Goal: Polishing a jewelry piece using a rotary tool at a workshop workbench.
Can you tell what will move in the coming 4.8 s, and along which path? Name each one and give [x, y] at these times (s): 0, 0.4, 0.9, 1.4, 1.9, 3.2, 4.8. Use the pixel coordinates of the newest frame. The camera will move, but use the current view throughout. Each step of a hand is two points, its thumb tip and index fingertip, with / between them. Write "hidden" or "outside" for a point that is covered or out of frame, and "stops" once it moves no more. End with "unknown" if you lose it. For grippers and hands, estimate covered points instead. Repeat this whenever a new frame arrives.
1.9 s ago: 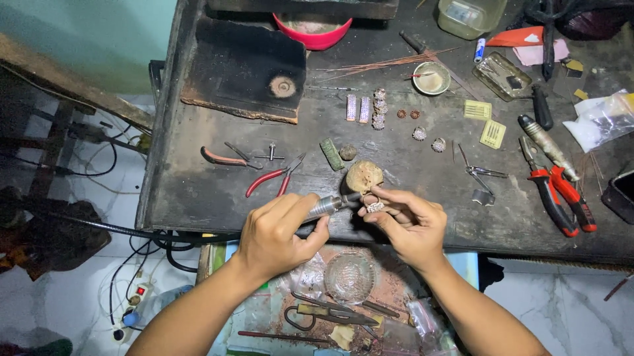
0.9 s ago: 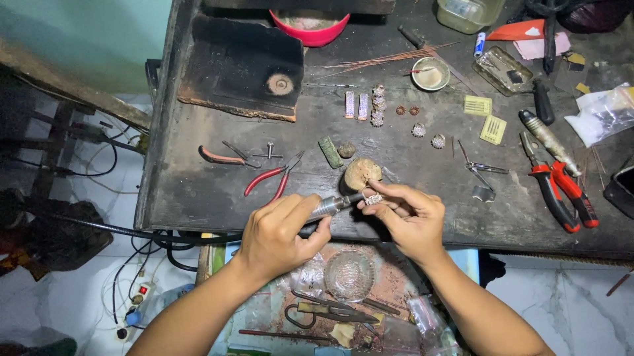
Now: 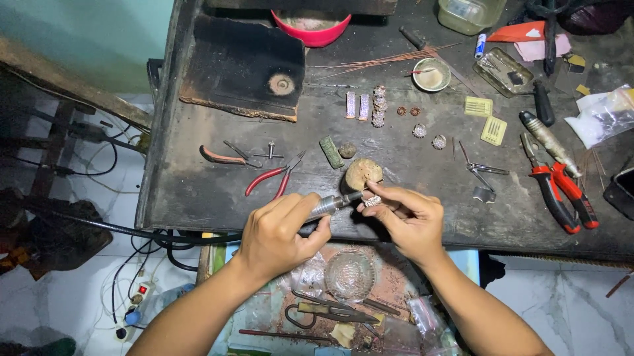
silver rotary tool handpiece: [325, 206] [326, 210] [323, 206] [326, 208] [319, 203] [359, 202] [349, 207]
left hand: [324, 214]/[319, 204] [326, 218]/[320, 208] [323, 215]/[316, 204] [325, 217]/[319, 207] [321, 210]/[314, 202] [279, 167]/[279, 162] unknown
right hand: [365, 206]/[372, 186] [364, 206]/[370, 185] [364, 207]/[371, 186] [366, 206]/[373, 183] [366, 207]/[372, 186] [376, 204]/[388, 213] [365, 209]/[371, 208]

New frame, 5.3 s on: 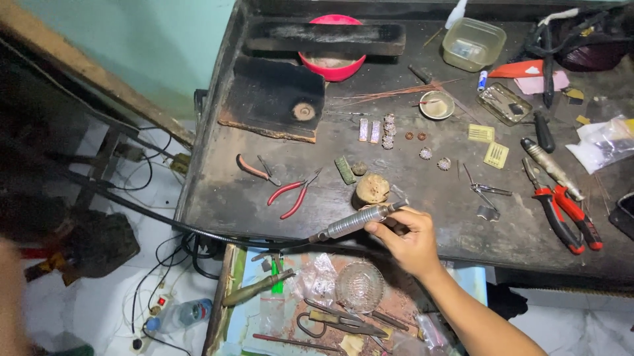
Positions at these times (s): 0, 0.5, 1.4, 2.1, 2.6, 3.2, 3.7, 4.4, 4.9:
silver rotary tool handpiece: [355, 222] [355, 203] [339, 216] stops
right hand: [370, 224]/[373, 222] [369, 222]/[375, 209] [377, 217]/[388, 201] [376, 217]/[382, 203] [376, 216]/[382, 202] stops

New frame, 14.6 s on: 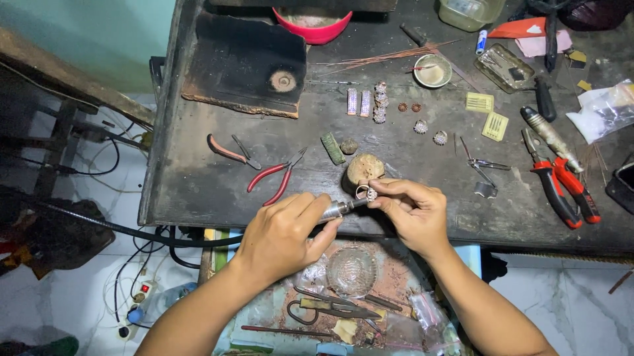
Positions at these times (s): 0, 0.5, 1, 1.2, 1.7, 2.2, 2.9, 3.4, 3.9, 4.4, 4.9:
silver rotary tool handpiece: [333, 210] [327, 204] [330, 207] [331, 205] [316, 186] [340, 201] [345, 205] [339, 199] [343, 204] [344, 207] [334, 196]
ornate metal ring: [368, 194] [369, 193] [369, 194] [370, 194] [371, 193] [382, 187] stops
left hand: [336, 221]/[329, 205] [329, 214]/[321, 200] [333, 216]/[326, 201] [335, 215]/[326, 201] [321, 197]/[318, 178] [338, 217]/[341, 193] [343, 217]/[344, 196] [342, 211]/[338, 191] [345, 214]/[343, 196] [346, 217]/[343, 199] [337, 207]/[332, 188]
right hand: [369, 197]/[373, 188] [371, 200]/[378, 192] [372, 199]/[381, 199] [372, 200]/[380, 198] [369, 203]/[374, 182] [388, 195]/[392, 182] [389, 194]/[393, 184] [385, 197]/[394, 178] [387, 194]/[396, 179] [389, 196]/[397, 182] [388, 195]/[392, 179]

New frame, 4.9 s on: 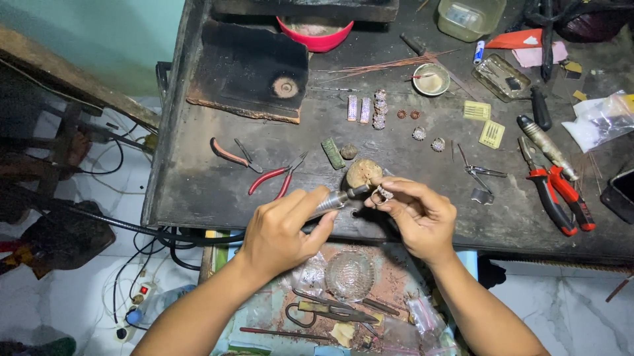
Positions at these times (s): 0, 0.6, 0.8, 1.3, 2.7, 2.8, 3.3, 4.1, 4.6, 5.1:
silver rotary tool handpiece: [330, 202] [337, 213] [335, 209] [336, 211] [333, 209] stops

